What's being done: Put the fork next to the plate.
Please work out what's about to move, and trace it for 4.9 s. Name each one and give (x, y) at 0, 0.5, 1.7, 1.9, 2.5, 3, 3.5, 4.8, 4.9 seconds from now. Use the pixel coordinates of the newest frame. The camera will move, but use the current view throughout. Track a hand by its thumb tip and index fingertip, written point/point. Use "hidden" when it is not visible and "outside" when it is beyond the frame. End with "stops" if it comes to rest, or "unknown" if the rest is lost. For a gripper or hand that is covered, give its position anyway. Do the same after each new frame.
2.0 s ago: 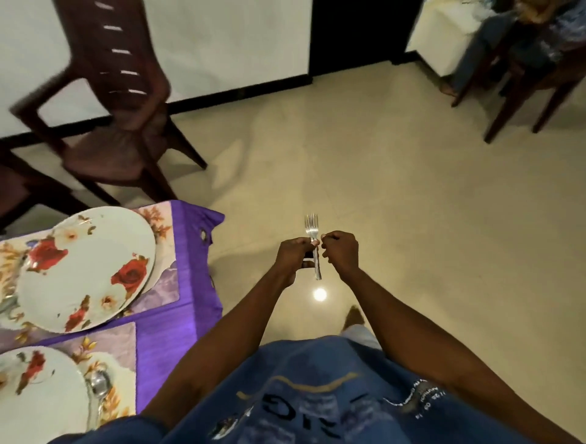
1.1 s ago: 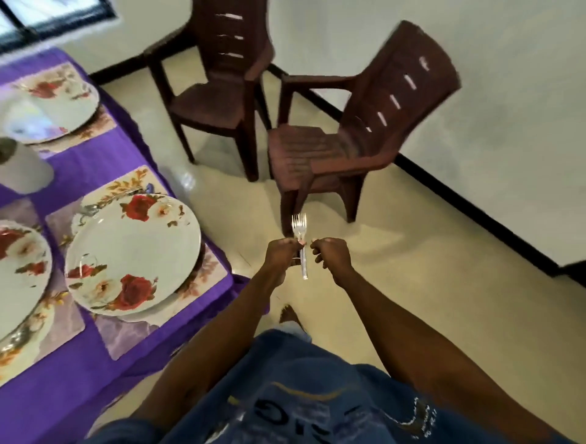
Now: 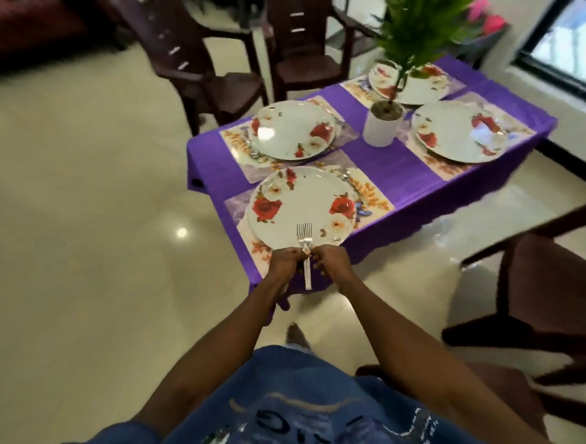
silver fork: (305, 255) (268, 238) (254, 244) stops
silver fork: (307, 255) (272, 236) (281, 227) (281, 228) (336, 196) (450, 166) (430, 151) (441, 132) (442, 133)
left hand: (306, 256)/(309, 258) (273, 236)/(272, 240) (248, 239)/(248, 244) (243, 237)/(247, 241) (317, 195)/(320, 201) (442, 175)/(445, 177) (428, 152)/(430, 152) (443, 132)/(443, 139) (449, 125)/(445, 131)
right hand: (315, 250)/(311, 256) (277, 234)/(273, 235) (280, 219)/(279, 222) (279, 219)/(278, 223) (339, 194)/(336, 196) (454, 166)/(451, 165) (450, 139)/(448, 145) (466, 127)/(467, 134) (468, 123)/(466, 129)

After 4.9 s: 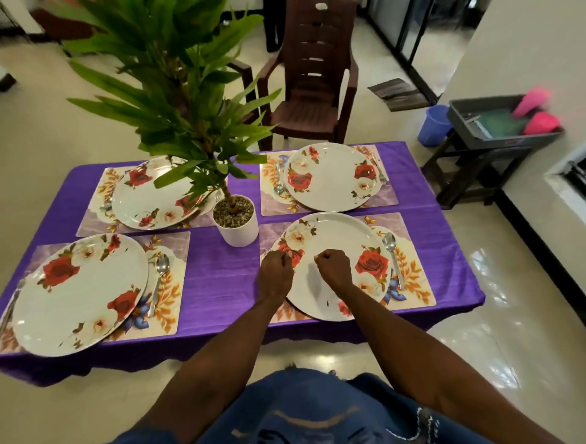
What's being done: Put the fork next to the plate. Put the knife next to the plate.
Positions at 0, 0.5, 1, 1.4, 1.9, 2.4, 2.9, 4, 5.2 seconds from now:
silver table knife: hidden hidden (465, 120) (465, 120) (465, 120) (465, 120) (465, 120) (467, 120) (474, 109)
silver table knife: hidden hidden (464, 121) (464, 121) (464, 121) (464, 121) (464, 121) (465, 121) (474, 110)
silver table knife: hidden hidden (463, 121) (463, 121) (463, 121) (463, 121) (463, 121) (464, 122) (473, 111)
silver table knife: hidden hidden (461, 120) (461, 120) (461, 120) (461, 120) (461, 120) (462, 123) (472, 113)
left hand: (284, 254)/(285, 258) (356, 230)/(352, 235) (498, 223)/(492, 228) (538, 219)/(530, 225) (504, 162)/(495, 168) (480, 121)/(472, 126) (483, 91)/(480, 95) (463, 116)/(463, 119) (477, 106)/(477, 109)
right hand: (317, 259)/(314, 264) (388, 235)/(383, 245) (532, 229)/(524, 233) (573, 224)/(564, 228) (534, 162)/(528, 167) (506, 126)/(501, 129) (510, 99)/(508, 100) (473, 121)/(469, 119) (485, 112)/(484, 107)

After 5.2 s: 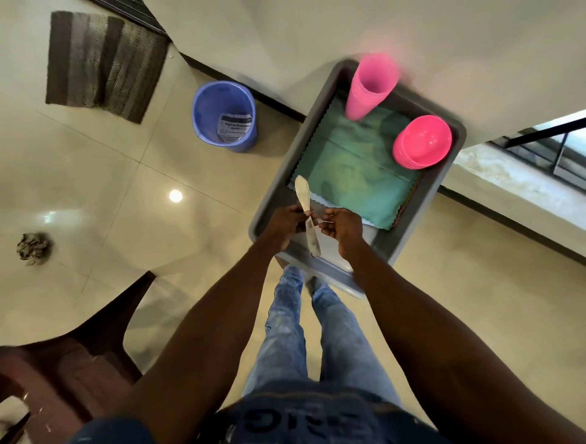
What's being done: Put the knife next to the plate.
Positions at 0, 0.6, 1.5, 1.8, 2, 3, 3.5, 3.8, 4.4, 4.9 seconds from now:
silver table knife: (308, 216) (299, 297) outside outside outside outside outside outside outside outside
silver table knife: (308, 216) (298, 296) outside outside outside outside outside outside outside outside
silver table knife: (308, 216) (297, 289) outside outside outside outside outside outside outside outside
silver table knife: (308, 216) (296, 285) outside outside outside outside outside outside outside outside
left hand: (309, 216)/(313, 215) (303, 293)/(306, 283) outside outside outside outside outside outside outside outside
right hand: (333, 217)/(325, 215) (315, 280)/(304, 289) outside outside outside outside outside outside outside outside

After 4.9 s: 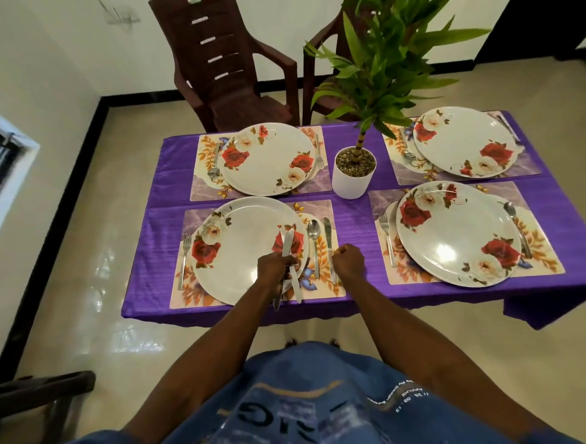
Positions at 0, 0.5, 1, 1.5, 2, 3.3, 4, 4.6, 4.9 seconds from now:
silver table knife: (291, 267) (344, 267) (455, 278) (545, 256) (540, 237) (526, 231) (525, 222) stops
silver table knife: (283, 268) (333, 273) (441, 276) (510, 261) (512, 229) (508, 235) (548, 224) outside outside
silver table knife: (283, 268) (332, 273) (441, 278) (510, 263) (513, 231) (508, 235) (547, 224) outside outside
left hand: (296, 258)/(294, 260) (343, 264)/(344, 263) (452, 266)/(453, 270) (521, 252)/(522, 255) (522, 210)/(515, 217) (518, 214)/(502, 219) (553, 211)/(550, 210) outside outside
right hand: (338, 253)/(336, 253) (368, 266)/(365, 270) (460, 277)/(455, 278) (550, 259)/(548, 256) (539, 230)/(536, 231) (535, 227)/(525, 222) (560, 214)/(553, 217) outside outside

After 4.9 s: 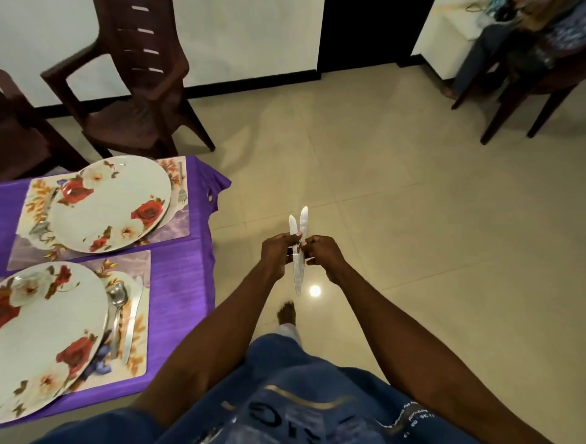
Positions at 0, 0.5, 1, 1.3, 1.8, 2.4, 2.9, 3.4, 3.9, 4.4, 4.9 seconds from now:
silver table knife: (302, 247) (275, 140) (232, 95) (208, 73) (129, 96) (25, 173) (18, 202) (26, 208) (28, 214) stops
silver table knife: (296, 253) (255, 154) (215, 102) (195, 76) (121, 101) (44, 170) (29, 159) (41, 162) (46, 171) outside outside
left hand: (302, 238)/(300, 239) (258, 139)/(260, 142) (210, 98)/(216, 98) (187, 75)/(194, 72) (114, 104)/(115, 101) (38, 185)/(40, 172) (31, 179)/(27, 165) (45, 180)/(38, 171) (51, 189)/(42, 180) outside outside
right hand: (304, 248)/(301, 250) (275, 144)/(276, 148) (232, 96)/(227, 97) (209, 73)/(206, 74) (132, 96)/(131, 97) (32, 172)/(31, 167) (17, 197)/(19, 194) (19, 207)/(20, 204) (22, 211)/(23, 211) outside outside

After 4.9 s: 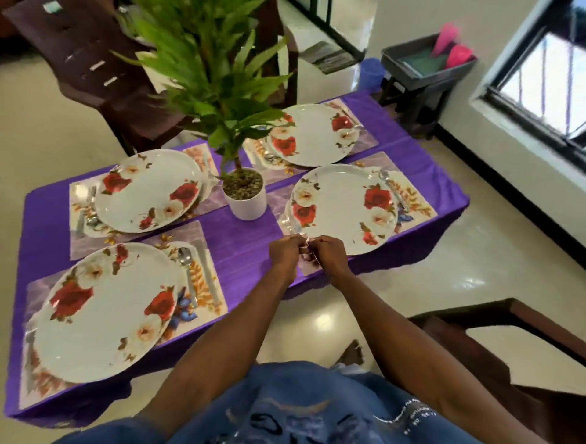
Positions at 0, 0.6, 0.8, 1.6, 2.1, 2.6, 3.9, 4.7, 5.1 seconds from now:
silver table knife: (308, 249) (390, 200) (393, 186) (401, 185) (400, 184) (400, 183) (399, 181) (399, 181) hidden
left hand: (305, 244)/(306, 240) (374, 204)/(380, 207) (373, 188)/(379, 190) (374, 177)/(380, 183) (372, 183)/(377, 191) (372, 184)/(376, 192) (438, 149)/(435, 158) (493, 135)/(486, 133) (446, 88)/(440, 87)
right hand: (312, 248)/(308, 252) (396, 209)/(389, 204) (400, 193)/(394, 193) (409, 181)/(402, 184) (409, 184)/(405, 185) (405, 182)/(402, 183) (458, 153)/(451, 155) (523, 130)/(513, 131) (477, 85)/(472, 87)

